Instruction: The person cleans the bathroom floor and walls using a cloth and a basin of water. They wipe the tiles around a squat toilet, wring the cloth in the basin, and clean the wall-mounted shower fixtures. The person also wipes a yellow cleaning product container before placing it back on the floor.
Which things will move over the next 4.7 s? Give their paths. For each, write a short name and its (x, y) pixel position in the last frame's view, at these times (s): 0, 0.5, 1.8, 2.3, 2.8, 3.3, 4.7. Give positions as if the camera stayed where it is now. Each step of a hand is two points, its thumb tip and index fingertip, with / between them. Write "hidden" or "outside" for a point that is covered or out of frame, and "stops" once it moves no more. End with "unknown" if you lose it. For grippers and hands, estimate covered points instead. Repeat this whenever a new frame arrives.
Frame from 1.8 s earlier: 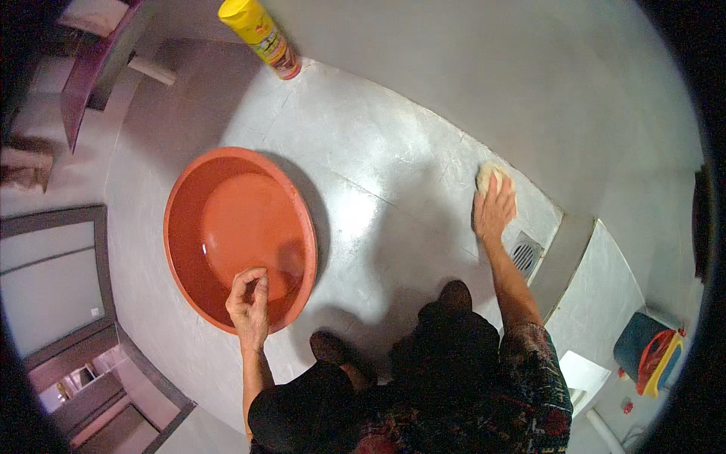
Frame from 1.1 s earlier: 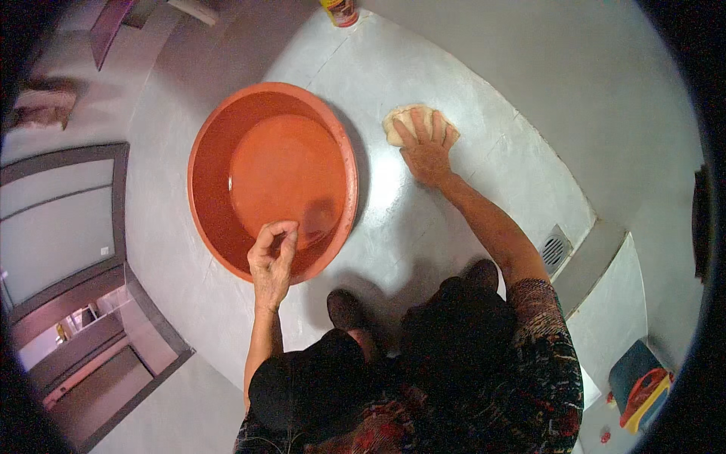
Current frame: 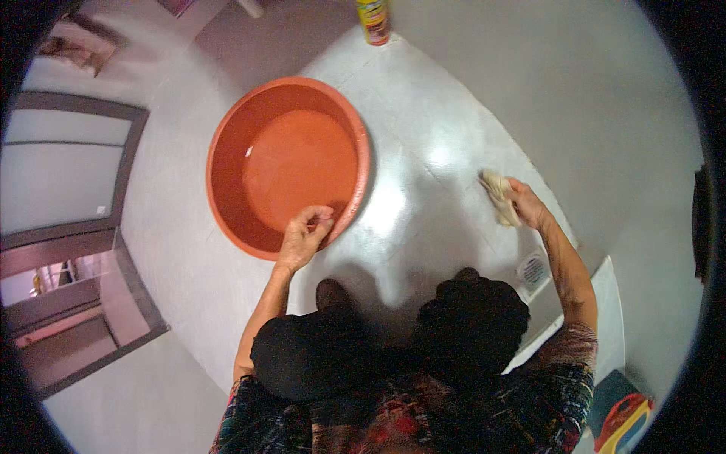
beige cleaning cloth: (499, 196) (349, 160) (314, 192) (272, 176) (292, 197) (296, 174) hidden
left hand: (332, 220)/(332, 212) (329, 181)/(333, 168) (299, 194)/(307, 197) (273, 176)/(288, 178) (277, 189)/(294, 191) (281, 172)/(294, 173) (251, 190)/(273, 184)
right hand: (500, 195)/(489, 188) (355, 152)/(334, 135) (324, 157)/(327, 148) (272, 172)/(275, 168) (288, 190)/(288, 179) (295, 151)/(302, 149) (257, 208)/(258, 204)

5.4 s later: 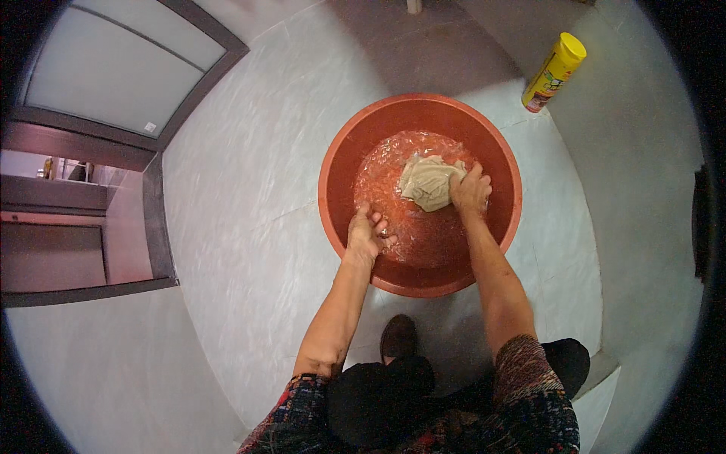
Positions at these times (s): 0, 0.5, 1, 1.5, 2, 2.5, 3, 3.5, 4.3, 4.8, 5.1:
beige cleaning cloth: (429, 183) (385, 208) (426, 208) (440, 194) (440, 179) (426, 186) (409, 193) (421, 194) (424, 150) (475, 158) (554, 150)
left hand: (368, 198)/(374, 203) (375, 182)/(397, 185) (403, 163)/(442, 170) (465, 202)/(464, 199) (441, 188)/(433, 182) (430, 175)/(438, 183) (442, 220)/(427, 211) (435, 199)/(421, 200) (415, 144)/(414, 145) (466, 151)/(468, 129) (521, 149)/(517, 116)
right hand: (455, 176)/(468, 169) (370, 227)/(376, 219) (420, 172)/(413, 172) (416, 142)/(410, 137) (438, 147)/(430, 149) (438, 125)/(432, 123) (410, 145)/(392, 149) (427, 152)/(417, 154) (449, 157)/(445, 148) (488, 179)/(482, 166) (592, 158)/(581, 138)

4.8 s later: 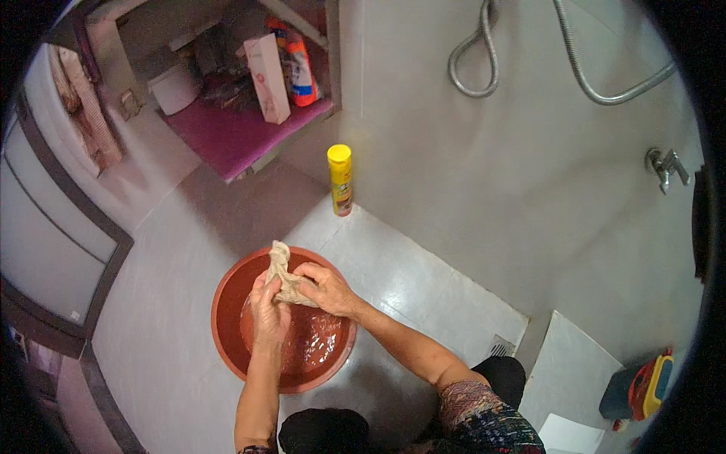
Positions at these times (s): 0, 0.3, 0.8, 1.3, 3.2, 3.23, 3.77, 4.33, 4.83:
beige cleaning cloth: (285, 279) (314, 251) (370, 230) (401, 249) (412, 262) (416, 261) (425, 266) (485, 175) (538, 115)
left hand: (276, 278)/(277, 264) (291, 264)/(289, 245) (341, 240)/(324, 225) (359, 238)/(373, 226) (427, 242)/(426, 243) (431, 243)/(427, 243) (409, 279)/(405, 265) (524, 169)/(505, 139) (565, 137)/(571, 106)
right hand: (297, 287)/(292, 281) (338, 239)/(328, 232) (397, 218)/(388, 205) (412, 233)/(402, 215) (432, 244)/(428, 244) (439, 235)/(434, 237) (461, 206)/(458, 204) (558, 175)/(558, 166) (584, 170)/(588, 159)

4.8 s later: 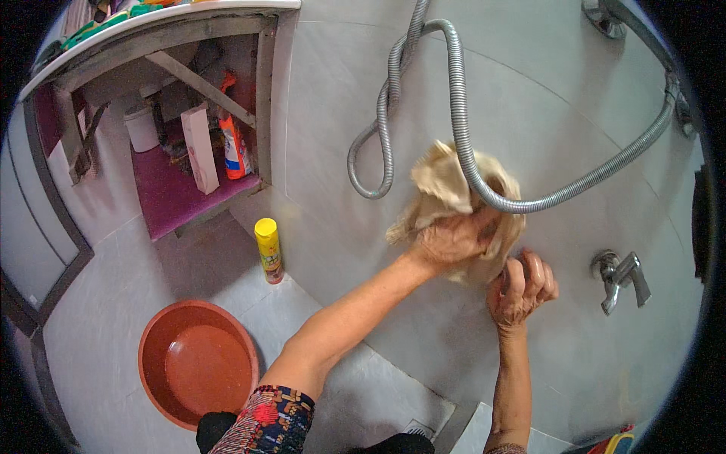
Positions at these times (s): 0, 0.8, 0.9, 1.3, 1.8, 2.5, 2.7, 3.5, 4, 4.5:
beige cleaning cloth: (459, 210) (386, 258) (376, 260) (397, 171) (485, 126) (459, 121) (448, 91) (308, 150) (346, 141) (307, 163)
metal shower hose: (388, 102) (408, 100) (408, 101) (530, 130) (563, 135) (547, 150) (556, 175) (568, 171) (553, 161) (598, 199)
left hand: (492, 233)/(502, 198) (420, 277)/(404, 229) (409, 280)/(390, 231) (446, 208)/(429, 144) (531, 163)/(544, 116) (496, 155)/(515, 118) (466, 106)/(484, 62) (323, 137)/(287, 125) (357, 132)/(332, 114) (322, 154)/(296, 136)
right hand: (510, 271)/(514, 260) (406, 157)/(412, 140) (417, 172)/(418, 154) (549, 231)/(540, 211) (580, 247)/(580, 229) (540, 262)/(552, 254) (546, 272)/(546, 268) (554, 280)/(556, 268) (552, 269)/(551, 257) (583, 291)/(595, 271)

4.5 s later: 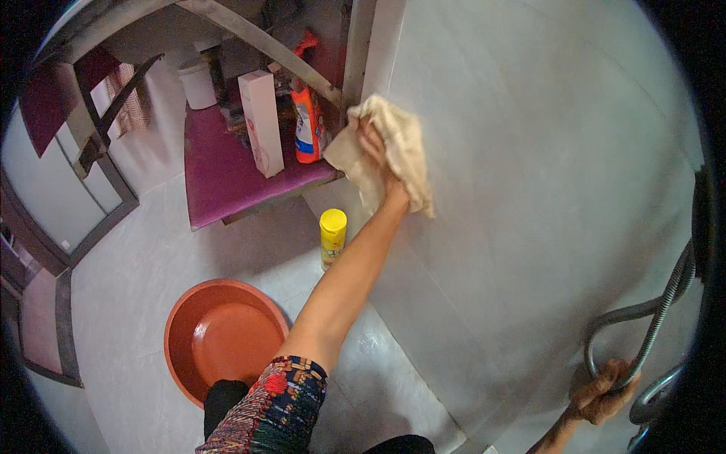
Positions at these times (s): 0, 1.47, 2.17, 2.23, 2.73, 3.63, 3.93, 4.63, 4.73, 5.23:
beige cleaning cloth: (383, 154) (395, 196) (432, 277) (445, 271) (456, 163) (414, 287) (487, 235) (649, 179) (647, 146) (603, 338)
metal shower hose: (669, 295) (672, 319) (649, 206) (654, 213) (666, 240) (630, 220) (603, 262) (533, 283) (532, 294) (568, 278)
left hand: (402, 146)/(376, 122) (403, 181)/(370, 163) (450, 284)/(429, 260) (478, 278)/(459, 246) (487, 166)/(486, 122) (435, 289)/(410, 262) (530, 262)/(535, 200) unknown
right hand: (619, 382)/(637, 364) (617, 387)/(637, 370) (606, 317)/(621, 309) (611, 322)/(626, 314) (603, 345)/(622, 339) (590, 331)/(609, 330) (548, 391)/(590, 384) outside outside outside/(506, 441)

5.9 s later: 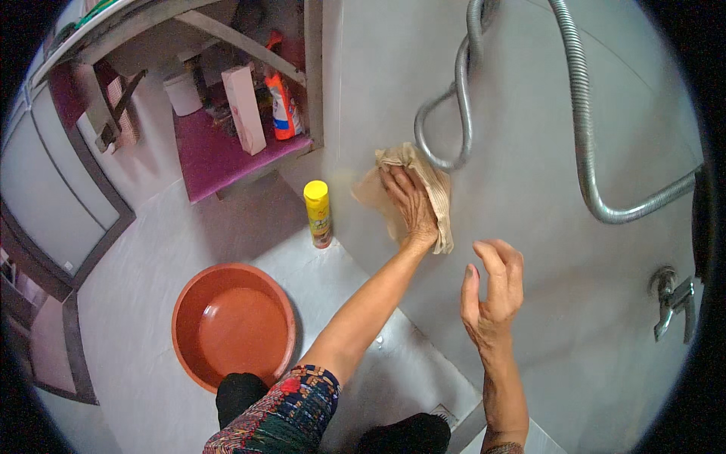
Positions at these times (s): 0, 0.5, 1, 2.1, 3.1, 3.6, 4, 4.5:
beige cleaning cloth: (411, 193) (440, 223) (503, 248) (453, 244) (388, 243) (445, 206) (438, 211) (409, 248)
yellow spray can: (319, 213) (319, 213) (319, 213) (319, 213) (319, 213) (319, 213) (319, 206) (280, 243)
left hand: (433, 186)/(405, 163) (436, 210)/(436, 197) (444, 249)/(454, 212) (343, 322)/(346, 313) (297, 282)/(291, 270) (327, 225)/(294, 203) (333, 218)/(312, 204) (285, 258)/(271, 233)
right hand: (471, 271)/(479, 245) (450, 250)/(476, 215) (529, 237)/(533, 229) (450, 259)/(447, 247) (388, 250)/(376, 238) (436, 219)/(432, 201) (436, 225)/(430, 208) (410, 253)/(405, 242)

